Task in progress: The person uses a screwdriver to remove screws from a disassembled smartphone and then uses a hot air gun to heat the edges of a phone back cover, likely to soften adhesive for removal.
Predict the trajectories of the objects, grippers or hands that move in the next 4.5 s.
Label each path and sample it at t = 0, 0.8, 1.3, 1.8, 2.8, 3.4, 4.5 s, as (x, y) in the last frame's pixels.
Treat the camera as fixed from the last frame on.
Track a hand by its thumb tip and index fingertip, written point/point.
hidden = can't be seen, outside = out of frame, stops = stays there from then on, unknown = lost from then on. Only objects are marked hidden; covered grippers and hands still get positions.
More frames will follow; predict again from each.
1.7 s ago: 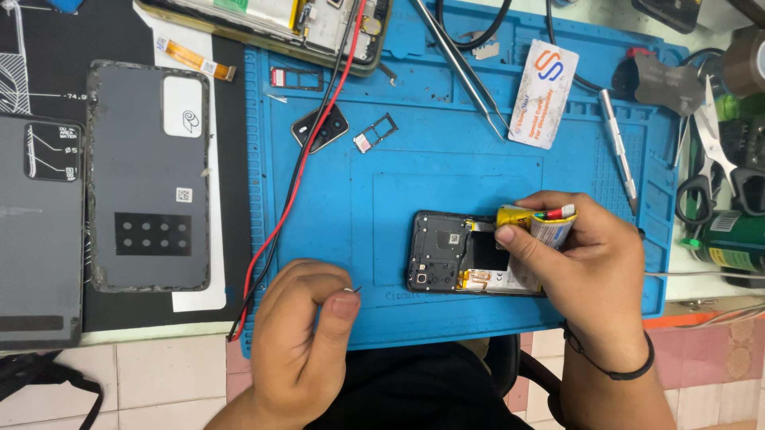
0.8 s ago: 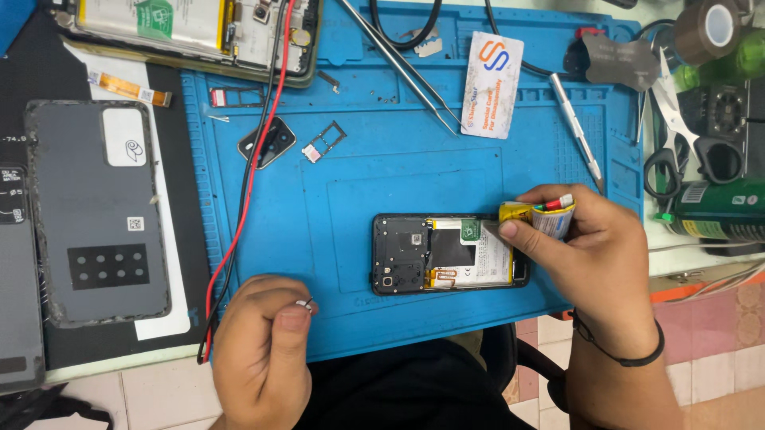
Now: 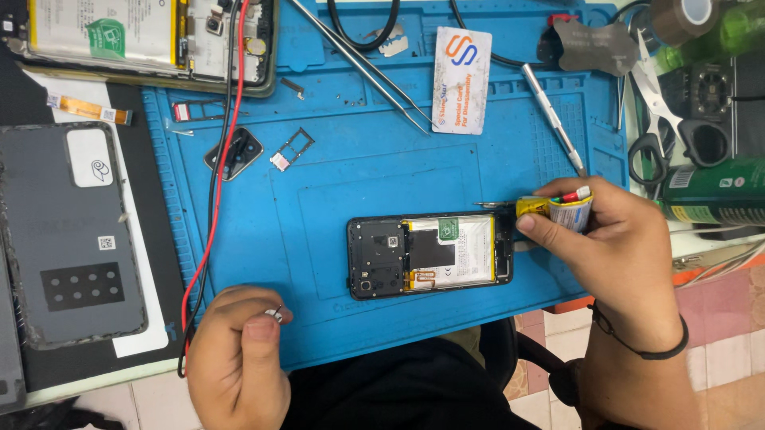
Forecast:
yellow glue tube: (553, 211) (575, 227) (575, 251) (575, 275) (549, 283) (522, 280) (489, 282)
small white glue cap: (274, 314) (272, 313) (271, 313) (271, 313) (278, 315) (284, 315) (291, 315)
left hand: (263, 313)/(275, 316) (262, 315)/(274, 315) (260, 313)/(276, 321) (260, 312)/(276, 322) (271, 315)/(279, 313) (280, 315)/(285, 316) (293, 316)/(289, 318)
right hand: (527, 224)/(538, 198) (546, 239)/(563, 214) (550, 265)/(562, 238) (551, 288)/(560, 258) (528, 300)/(536, 265) (502, 301)/(507, 267) (468, 304)/(475, 265)

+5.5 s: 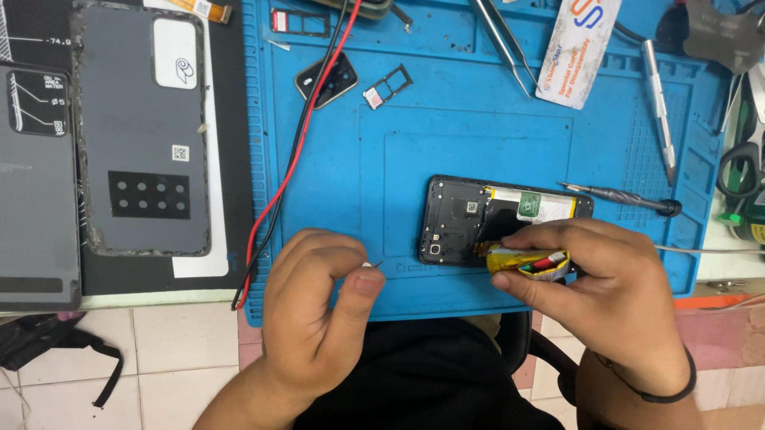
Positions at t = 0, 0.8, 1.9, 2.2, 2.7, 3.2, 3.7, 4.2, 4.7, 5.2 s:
yellow glue tube: (528, 263) (503, 257) (710, 237) (612, 288) (595, 299) (527, 285) (527, 284) (617, 293) (595, 329) (601, 330)
small white glue cap: (367, 266) (391, 268) (358, 286) (422, 322) (423, 324) (333, 243) (342, 250) (348, 270) (449, 342) (451, 344)
left hand: (378, 272)/(363, 269) (384, 276)/(366, 273) (383, 305)/(376, 290) (487, 371)/(464, 332) (500, 373)/(476, 341) (387, 260)/(350, 249) (390, 266)/(353, 253) (410, 293)/(371, 276) (529, 393)/(495, 368) (530, 396)/(496, 374)
right hand: (501, 283)/(515, 244) (473, 281)/(487, 241) (710, 269)/(687, 233) (614, 323)/(602, 260) (568, 326)/(588, 271) (494, 293)/(528, 260) (491, 287)/(526, 260) (575, 288)/(618, 271) (560, 361)/(579, 302) (579, 364)/(582, 302)

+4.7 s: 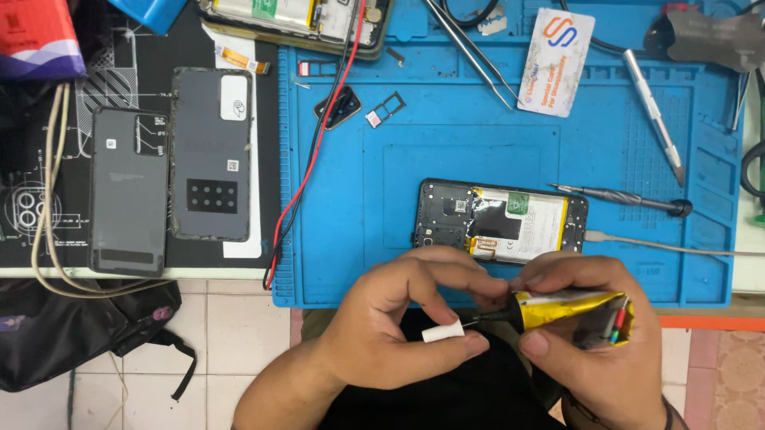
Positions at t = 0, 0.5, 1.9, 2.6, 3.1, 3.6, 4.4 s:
yellow glue tube: (570, 314) (575, 314) hidden (662, 19) stops
small white glue cap: (443, 331) (446, 334) hidden (606, 15) stops
gray phone back cover with dotted black patch: (212, 154) (212, 154) (212, 154) (212, 154) (217, 138) (50, 145) (305, 199)
left hand: (478, 352)/(440, 323) (479, 355)/(441, 329) (409, 267)/(385, 232) (263, 194)/(223, 174) (240, 153)/(136, 29) (46, 104)/(5, 82) (220, 194)/(318, 151)

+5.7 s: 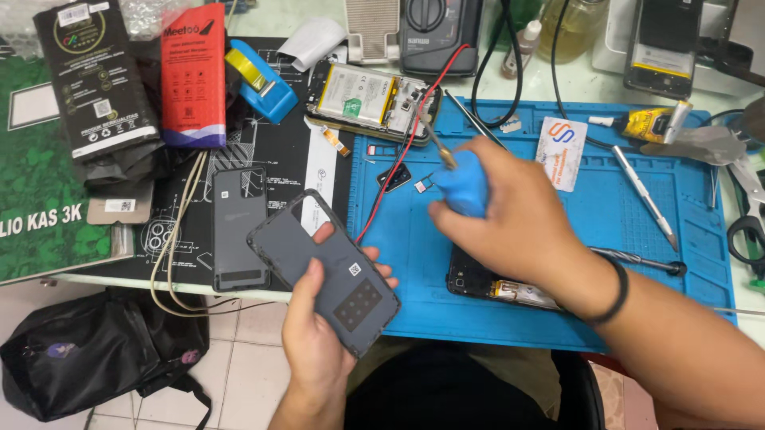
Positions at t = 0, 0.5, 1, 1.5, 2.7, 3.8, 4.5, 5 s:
gray phone back cover with dotted black patch: (324, 272) (310, 283) (294, 272) (297, 235) (302, 240) (292, 258) (290, 266) (307, 261)
blue rotary tool with thin metal shaft: (464, 185) (362, 131) (445, 204) (512, 358) (480, 383) (471, 401) (463, 410) (460, 405)
left hand: (313, 265)/(336, 226) (296, 273)/(320, 234) (265, 277)/(299, 218) (248, 238)/(311, 182) (260, 258)/(302, 183) (261, 292)/(279, 209) (261, 306)/(264, 220) (274, 300)/(280, 209)
right hand: (439, 208)/(457, 171) (360, 172)/(372, 135) (416, 199)/(406, 170) (504, 383)/(485, 331) (466, 407)/(454, 359) (458, 423)/(447, 367) outside/(441, 382) (452, 429)/(436, 373)

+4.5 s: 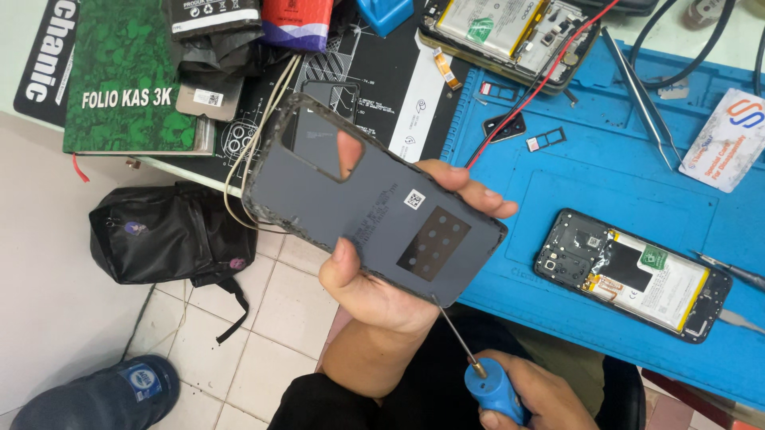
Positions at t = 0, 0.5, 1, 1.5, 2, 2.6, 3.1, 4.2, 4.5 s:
gray phone back cover with dotted black patch: (375, 203) (396, 202) (422, 200) (425, 212) (462, 219) (458, 211) (463, 214) (476, 233) (444, 229)
blue rotary tool with thin metal shaft: (495, 392) (496, 387) (515, 378) (504, 373) (493, 375) (498, 380) (491, 381) (479, 361) (498, 355)
left hand: (335, 239)/(355, 144) (350, 237)/(377, 135) (389, 232)/(431, 178) (337, 212)/(422, 131) (369, 236)/(482, 151) (355, 219)/(479, 146) (362, 229)/(484, 146) (356, 237)/(501, 158) (317, 247)/(465, 159)
right hand: (481, 411)/(480, 358) (484, 408)/(478, 349) (498, 398)/(496, 339) (488, 397)/(488, 341) (476, 396)/(477, 337) (480, 398)/(485, 337) (475, 400)/(477, 340) (462, 380)/(466, 319) (482, 376)/(485, 314)

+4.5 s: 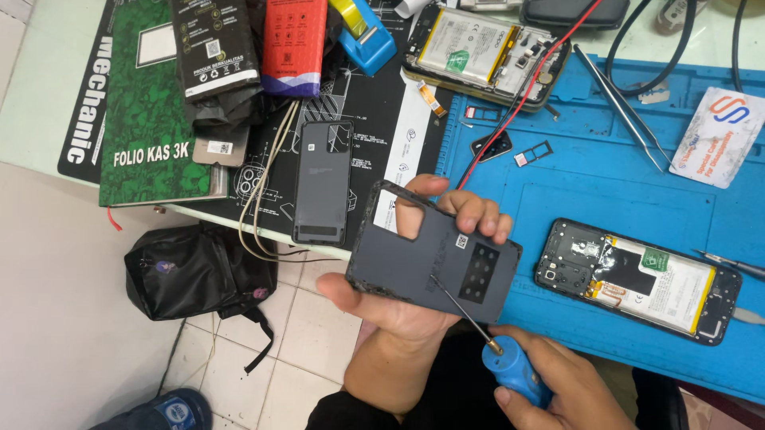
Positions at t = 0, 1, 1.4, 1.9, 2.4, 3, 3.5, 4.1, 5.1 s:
gray phone back cover with dotted black patch: (434, 252) (466, 259) (473, 265) (481, 265) (476, 263) (471, 258) (468, 261) (470, 262) (444, 239)
blue rotary tool with thin metal shaft: (515, 371) (521, 381) (520, 382) (514, 383) (506, 384) (509, 384) (512, 380) (514, 377) outside
left hand: (318, 278)/(446, 185) (357, 263)/(436, 197) (360, 259)/(446, 198) (368, 258)/(451, 201) (367, 266)/(446, 198) (373, 270)/(435, 204) (369, 261)/(436, 206) (350, 258)/(440, 201) (485, 397)/(479, 379)
right hand: (501, 394)/(498, 330) (505, 403)/(506, 338) (507, 402)/(508, 340) (501, 403)/(500, 339) (490, 403)/(489, 341) (493, 403)/(494, 340) (497, 399)/(500, 334) (497, 396)/(501, 330) outside/(546, 419)

